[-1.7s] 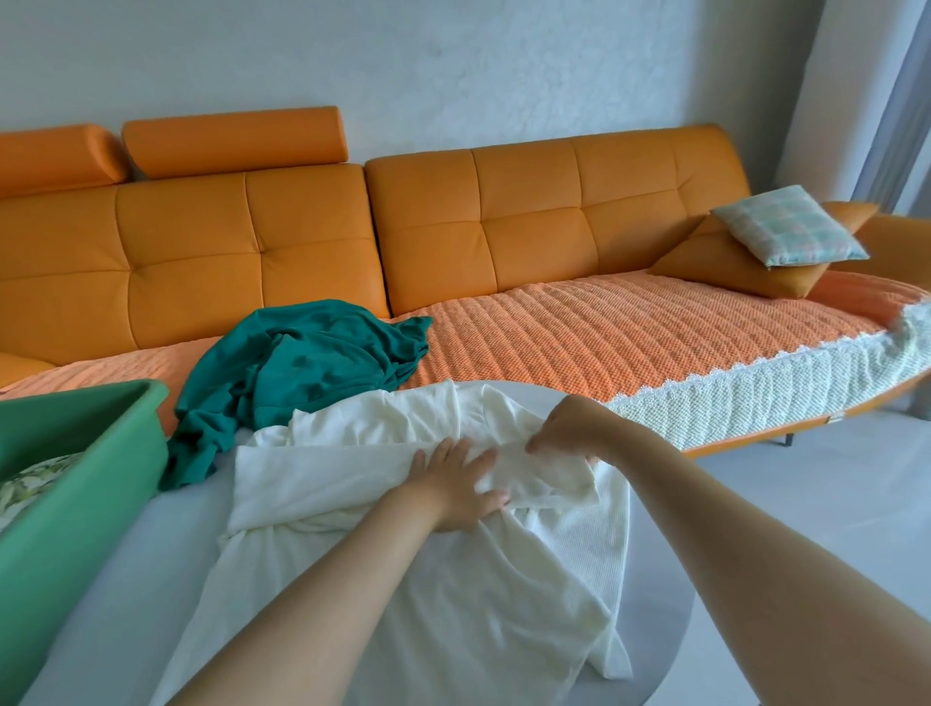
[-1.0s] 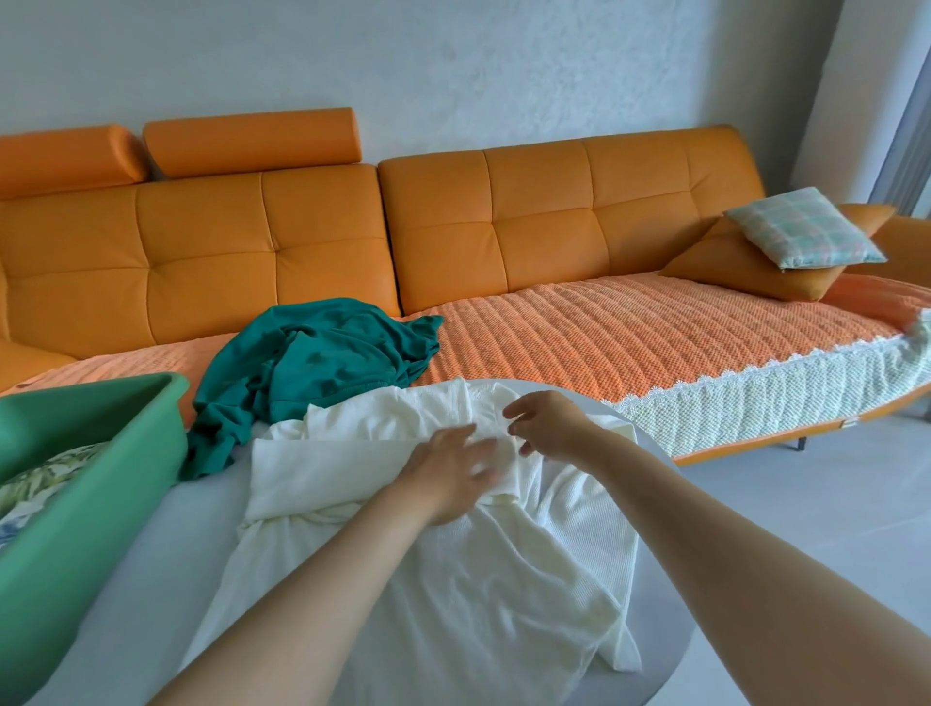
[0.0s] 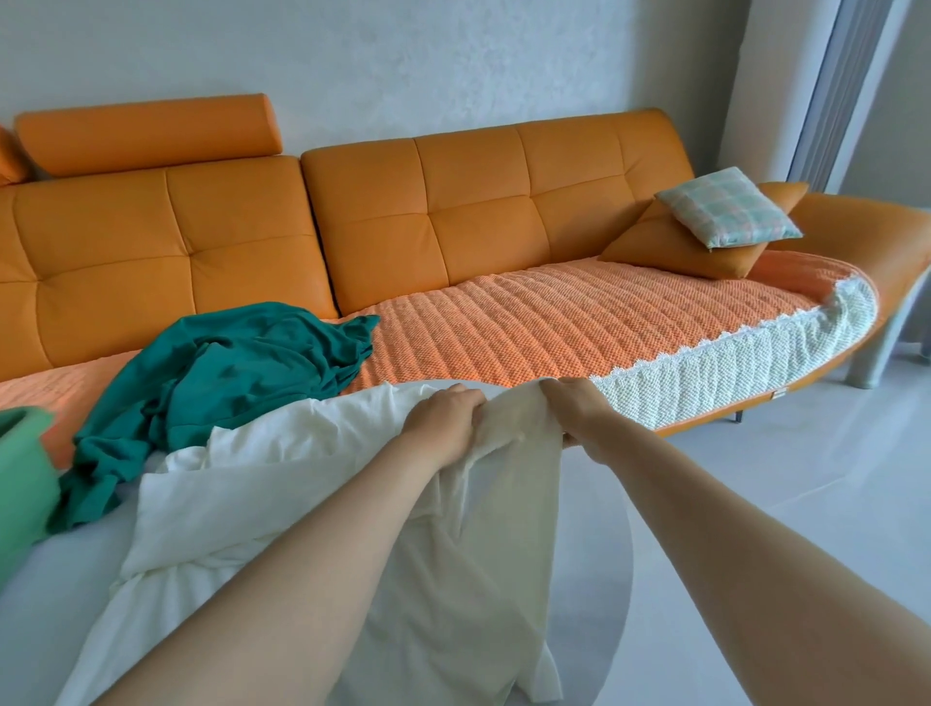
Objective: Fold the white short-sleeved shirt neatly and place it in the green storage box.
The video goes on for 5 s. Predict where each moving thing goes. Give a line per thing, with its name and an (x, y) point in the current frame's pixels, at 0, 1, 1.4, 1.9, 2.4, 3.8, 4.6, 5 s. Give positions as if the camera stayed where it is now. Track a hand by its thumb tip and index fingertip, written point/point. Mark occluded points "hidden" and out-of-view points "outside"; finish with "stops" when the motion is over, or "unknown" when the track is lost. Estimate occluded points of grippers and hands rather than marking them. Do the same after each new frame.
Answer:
white shirt: (349, 531) (324, 557) (295, 559) (316, 564) (344, 570) (364, 534) (333, 570) (295, 592)
left hand: (476, 406)/(482, 414) (568, 504)/(544, 497) (500, 396)/(471, 373) (236, 397)/(220, 424) (336, 490)/(348, 454) (414, 366)/(413, 384) (249, 457)/(267, 426) (114, 537)/(141, 513)
right hand: (549, 388)/(538, 406) (547, 475)/(572, 489) (474, 353)/(465, 385) (405, 419)/(380, 412) (399, 483)/(387, 435) (437, 464)/(467, 470) (336, 461)/(342, 430) (192, 552)/(177, 523)

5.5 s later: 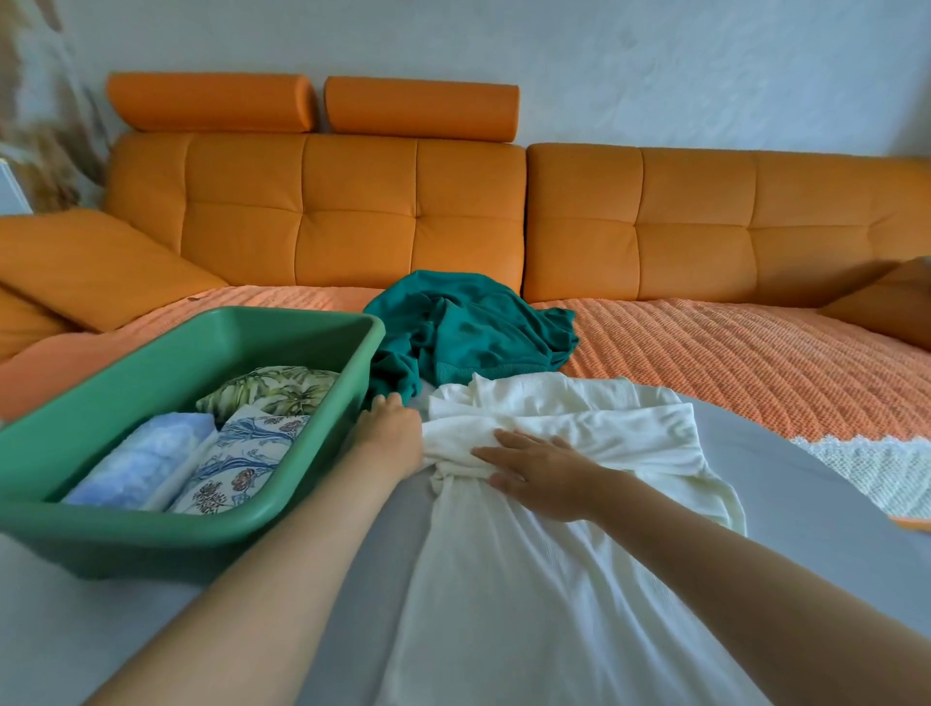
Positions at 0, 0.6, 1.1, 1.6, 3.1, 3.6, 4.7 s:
white shirt: (560, 542) (559, 537) (558, 536) (563, 534) (552, 530) (558, 549) (607, 532)
left hand: (408, 437)/(403, 421) (470, 393)/(480, 385) (487, 462)/(487, 418) (458, 435)/(479, 427) (462, 460)/(465, 425) (448, 431)/(417, 425) (522, 394)/(549, 384)
right hand: (490, 472)/(474, 446) (501, 420)/(514, 410) (544, 421)/(536, 379) (516, 430)/(497, 425) (480, 409)/(475, 395) (508, 466)/(499, 430) (604, 435)/(590, 395)

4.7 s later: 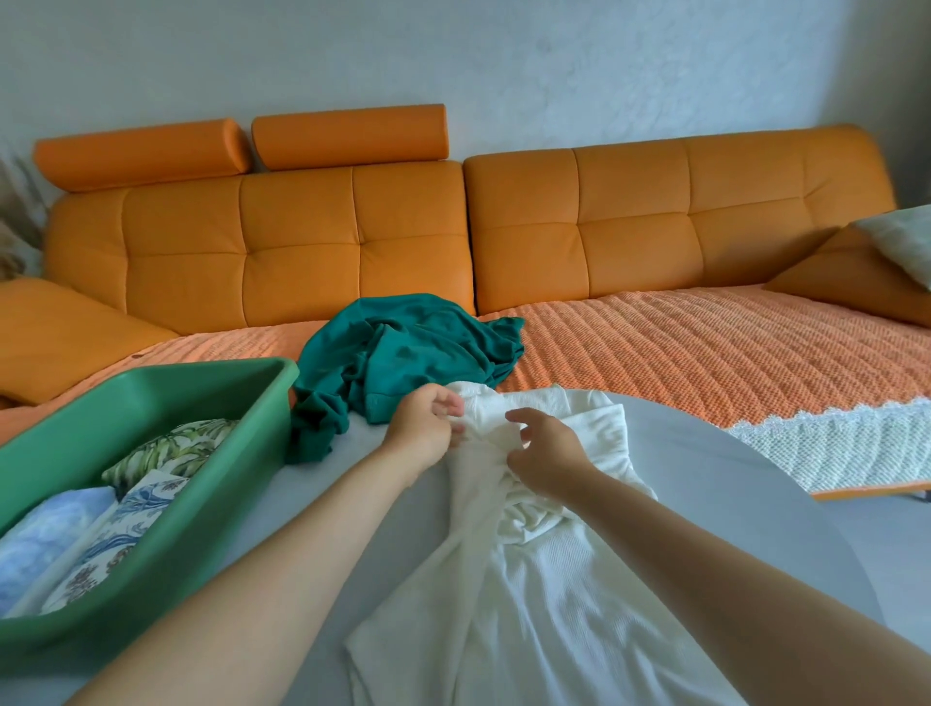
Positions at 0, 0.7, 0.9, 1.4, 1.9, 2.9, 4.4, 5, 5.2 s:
white shirt: (531, 553) (548, 543) (542, 536) (525, 531) (522, 561) (543, 600) (535, 621) (543, 549) (540, 542)
left hand: (435, 420)/(461, 407) (460, 415)/(469, 400) (452, 388)/(465, 371) (496, 413)/(495, 392) (432, 475)/(428, 465) (537, 654)/(569, 626) (464, 688)/(491, 527) (503, 476)/(479, 420) (498, 477)/(480, 415)
right hand: (521, 452)/(509, 411) (543, 485)/(502, 430) (527, 472)/(504, 419) (508, 456)/(506, 413) (487, 466)/(472, 423) (533, 553)/(549, 543) (505, 597)/(504, 515) (482, 434)/(474, 415) (484, 420)/(481, 408)

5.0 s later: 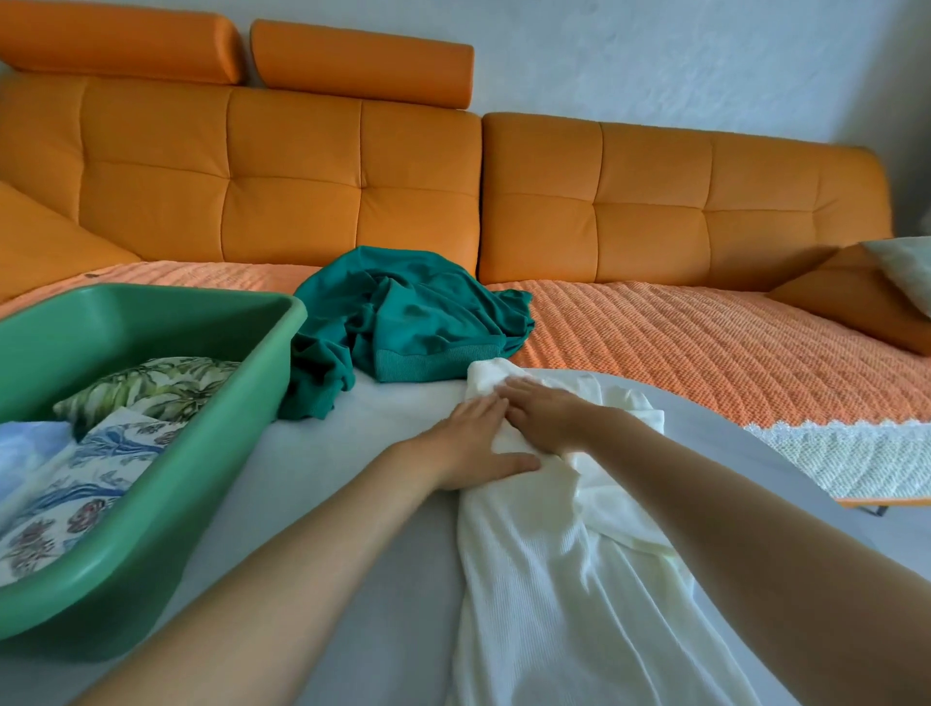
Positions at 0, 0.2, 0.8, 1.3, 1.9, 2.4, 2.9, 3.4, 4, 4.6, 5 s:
white shirt: (567, 539) (562, 530) (562, 521) (562, 535) (560, 543) (552, 538) (505, 533) (475, 538) (472, 547) (492, 581) (497, 625)
left hand: (538, 457)/(507, 393) (531, 458)/(507, 388) (535, 478)/(525, 400) (539, 456)/(526, 413) (578, 461)/(555, 409) (522, 373)/(531, 388) (439, 388)/(430, 344) (486, 378)/(496, 374) (429, 393)/(432, 371) (439, 426)/(442, 396) (487, 633)/(496, 599)
right hand: (506, 408)/(495, 387) (506, 394)/(500, 381) (497, 354)/(486, 347) (529, 425)/(516, 399) (630, 432)/(660, 434) (571, 380)/(571, 383) (514, 417)/(499, 391) (446, 460)/(465, 393) (432, 472)/(448, 412) (470, 497)/(481, 426) (485, 613)/(517, 541)

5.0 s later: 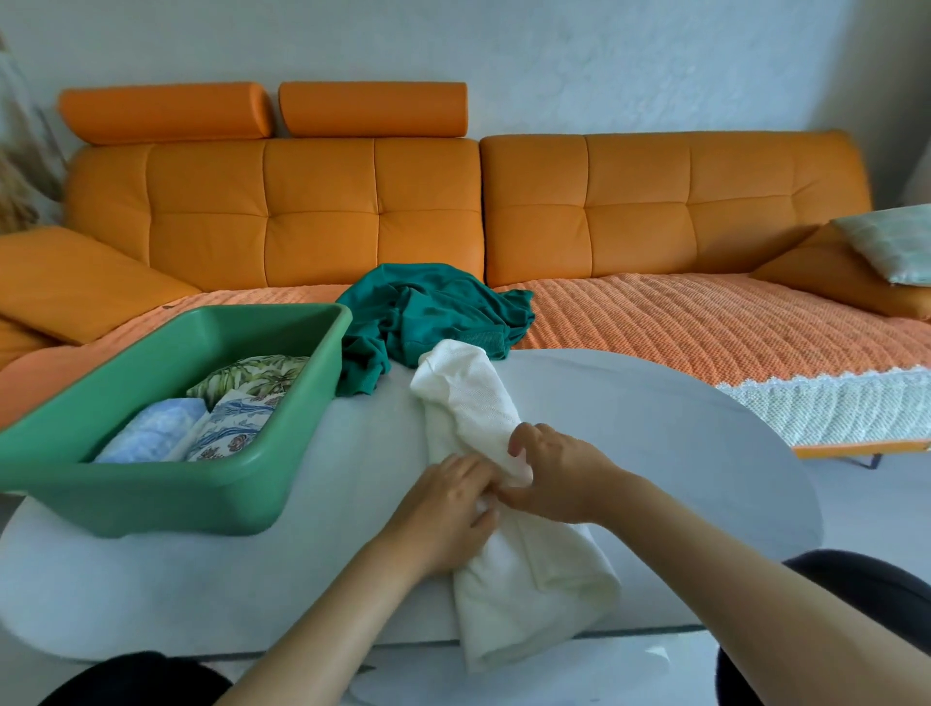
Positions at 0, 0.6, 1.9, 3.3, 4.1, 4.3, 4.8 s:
white shirt: (502, 502) (499, 503) (483, 507) (483, 518) (477, 466) (472, 445) (472, 434)
left hand: (495, 505)/(501, 488) (520, 473)/(513, 484) (494, 551)/(479, 470) (469, 578)/(502, 539) (465, 457)/(464, 458) (450, 410)/(433, 424) (476, 440)/(476, 399)
right hand: (492, 489)/(514, 453) (519, 452)/(517, 477) (501, 528)/(493, 465) (525, 604)/(493, 552) (512, 450)/(510, 453) (501, 398)/(495, 393) (489, 391)/(485, 377)

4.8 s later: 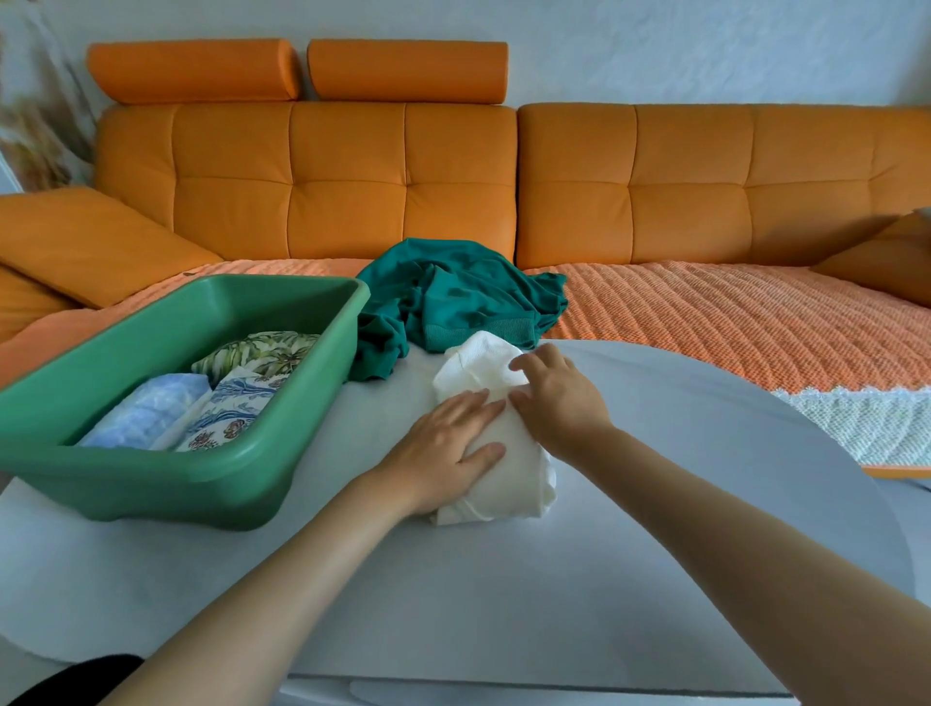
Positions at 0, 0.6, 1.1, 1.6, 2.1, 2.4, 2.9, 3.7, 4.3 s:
white shirt: (495, 434) (488, 435) (500, 414) (514, 412) (510, 417) (512, 417) (518, 416) (535, 403) (540, 402)
left hand: (499, 442)/(501, 394) (485, 505)/(469, 431) (460, 427)/(480, 403) (465, 355)/(458, 338) (502, 360)/(507, 358) (493, 354)/(498, 355) (480, 383)/(486, 353) (527, 458)/(519, 362) (528, 450)/(522, 362)
right hand: (517, 387)/(513, 370) (511, 515)/(486, 412) (519, 469)/(518, 416) (540, 369)/(556, 342) (521, 360)/(509, 342) (532, 369)/(523, 370) (533, 370)/(539, 383) (546, 400)/(570, 400) (585, 383)/(599, 400)

